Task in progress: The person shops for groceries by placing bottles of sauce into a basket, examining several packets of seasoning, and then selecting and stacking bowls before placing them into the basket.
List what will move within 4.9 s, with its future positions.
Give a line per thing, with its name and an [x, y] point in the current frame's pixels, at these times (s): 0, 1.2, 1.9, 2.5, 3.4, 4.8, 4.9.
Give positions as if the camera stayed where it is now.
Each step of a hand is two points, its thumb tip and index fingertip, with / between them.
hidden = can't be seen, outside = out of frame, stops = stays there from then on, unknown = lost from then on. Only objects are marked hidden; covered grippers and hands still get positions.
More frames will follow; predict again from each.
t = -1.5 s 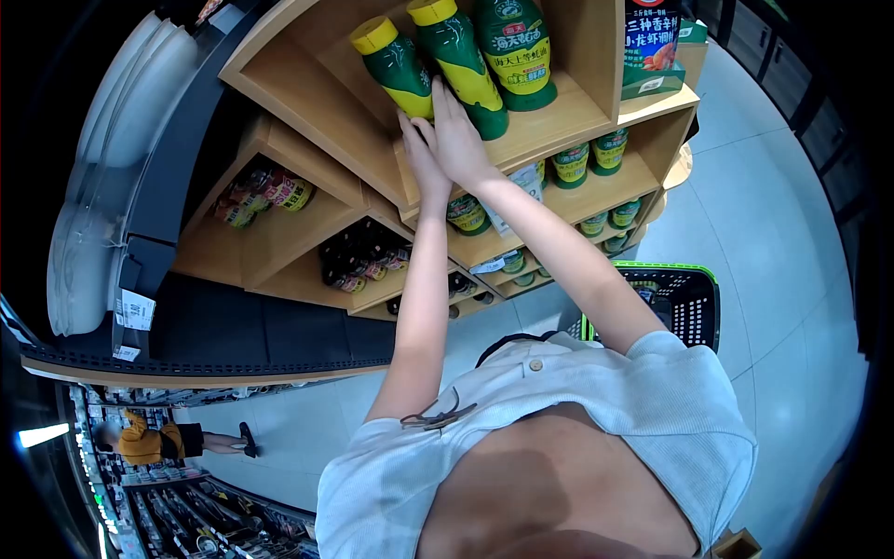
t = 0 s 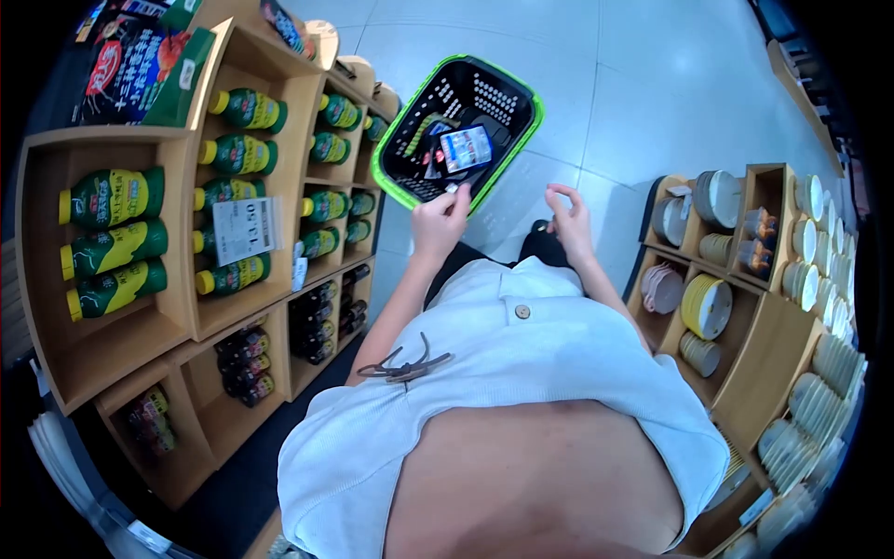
black shopping basket with green handle: [458, 136] [463, 121] [435, 130] [428, 128] outside outside outside
left hand: [467, 190]/[463, 208] [488, 170]/[495, 188] [501, 222]/[507, 228] [438, 212]/[431, 220] [457, 41]/[476, 30] outside/[705, 1] outside
right hand: [547, 194]/[550, 192] [584, 41]/[580, 76] [526, 110]/[533, 117] [579, 119]/[586, 120] outside outside outside

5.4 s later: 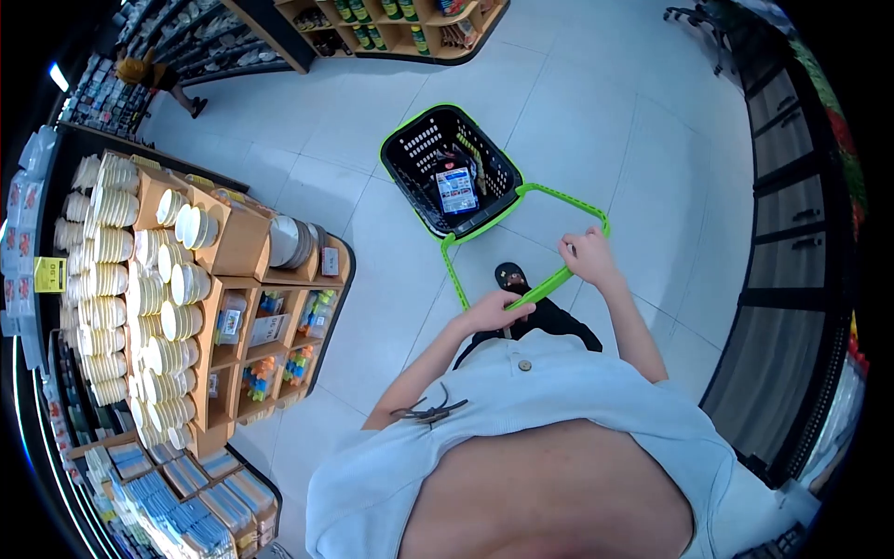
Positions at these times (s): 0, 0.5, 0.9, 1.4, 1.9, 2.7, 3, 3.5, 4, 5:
black shopping basket with green handle: [451, 170] [622, 183] [655, 130] [653, 21] outside outside outside outside outside outside
left hand: [534, 308]/[525, 319] [638, 287]/[629, 302] [693, 202]/[691, 209] [685, 87]/[685, 92] [649, 24]/[649, 28] outside outside outside outside outside
right hand: [560, 243]/[567, 249] [661, 240]/[666, 229] [690, 173]/[678, 169] [677, 73]/[670, 78] [633, 12]/[629, 19] outside outside outside outside outside

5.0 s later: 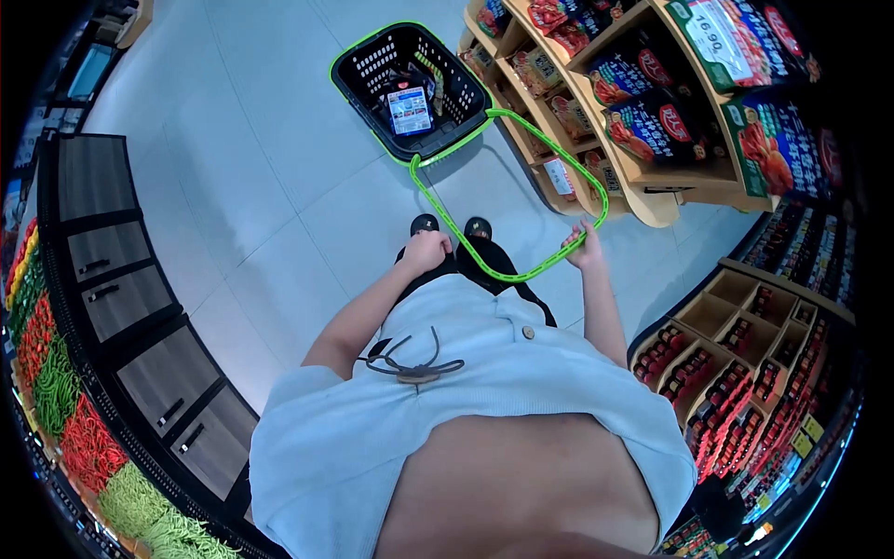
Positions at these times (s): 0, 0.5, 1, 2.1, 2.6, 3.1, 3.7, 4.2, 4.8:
black shopping basket with green handle: [411, 95] [459, 147] [487, 182] [537, 251] stops
left hand: [438, 246]/[445, 250] [463, 271]/[461, 269] [483, 288]/[482, 285] [464, 287]/[468, 285] outside outside outside outside outside
right hand: [582, 218]/[577, 228] [613, 279]/[607, 282] [633, 329]/[627, 331] [555, 330]/[553, 333] [466, 356]/[445, 346] [458, 346]/[418, 347] [476, 329]/[439, 333] [434, 348]/[404, 329] [433, 349]/[405, 343]

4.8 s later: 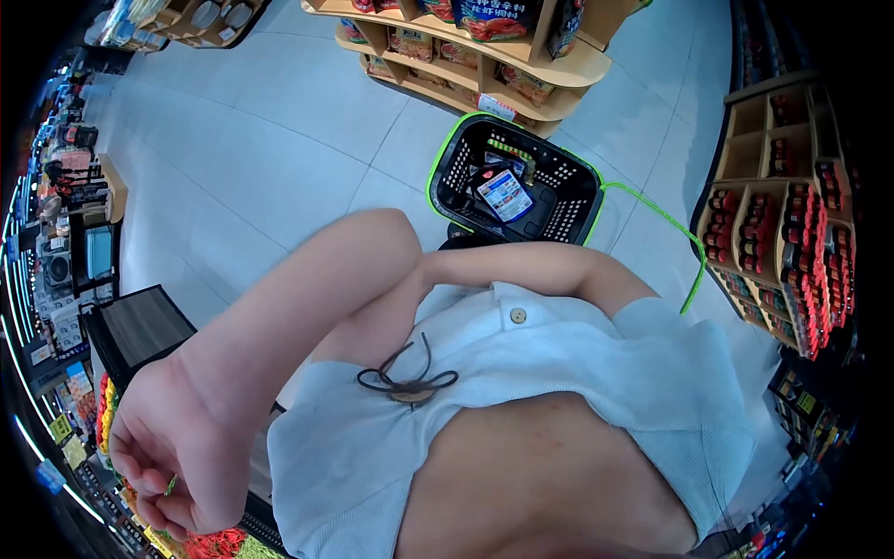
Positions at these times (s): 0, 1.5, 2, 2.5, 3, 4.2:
left hand: [157, 507]/[171, 529] [329, 184]/[334, 178] [599, 202]/[615, 182] [486, 155]/[513, 160] [499, 176]/[531, 175] [481, 186]/[474, 189]
right hand: [391, 308]/[374, 316] [615, 164]/[574, 160] [573, 147]/[528, 134] [503, 187]/[464, 171] [492, 218]/[493, 181] [516, 196]/[524, 191]

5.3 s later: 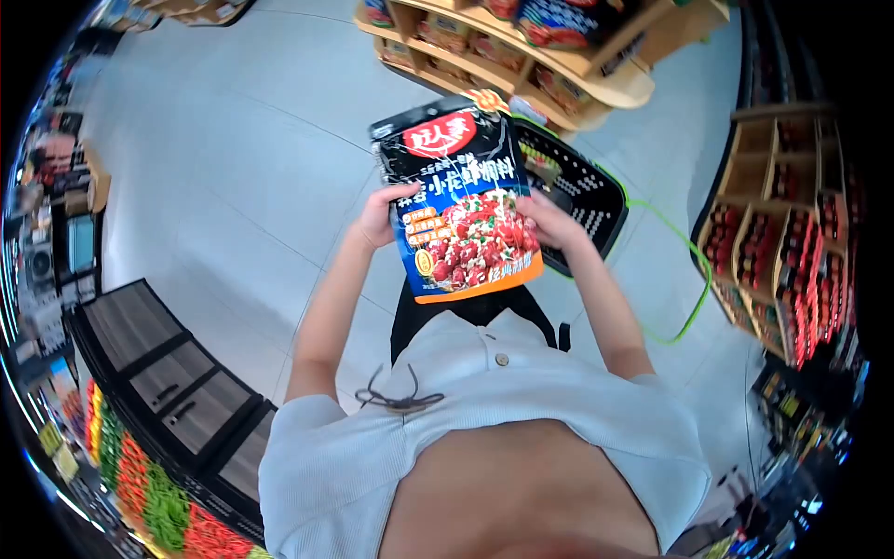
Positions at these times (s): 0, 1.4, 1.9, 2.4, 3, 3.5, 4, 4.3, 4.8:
black and blue garlic crayfish seasoning pouch: [455, 200] outside outside hidden hidden hidden hidden hidden hidden
left hand: [417, 183]/[438, 186] outside outside unknown
right hand: [509, 198]/[494, 189] outside unknown

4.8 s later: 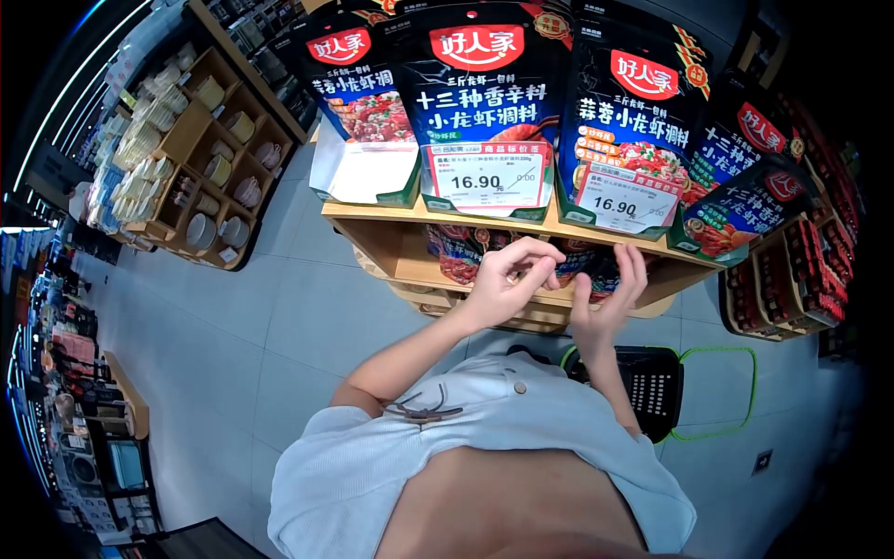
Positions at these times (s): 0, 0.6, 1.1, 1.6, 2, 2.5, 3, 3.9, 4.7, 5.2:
black shopping basket with green handle: [631, 391] [631, 391] [631, 391] [631, 391] [631, 391] [631, 391] [631, 391] [631, 391] [613, 401] [619, 405]
green and yellow striped seasoning packet: [594, 364] [594, 364] [594, 364] [594, 364] [594, 364] [594, 364] [594, 364] [594, 364] [592, 367] [642, 390]
left hand: [551, 266]/[559, 261] [508, 317]/[546, 325] [558, 371]/[592, 366] [620, 461]/[631, 464] [591, 431]/[598, 430] [610, 452]/[613, 449] [602, 415]/[604, 414] [652, 444]/[647, 430] [642, 434]/[635, 422] [647, 407]/[635, 399]
right hand: [584, 274]/[622, 246] [463, 366]/[473, 325] [539, 440]/[544, 409] [626, 472]/[629, 458] [598, 479]/[602, 472] [669, 466]/[671, 459] [646, 437]/[645, 435] [668, 416]/[669, 415] [613, 369]/[617, 367] [652, 404]/[652, 405]

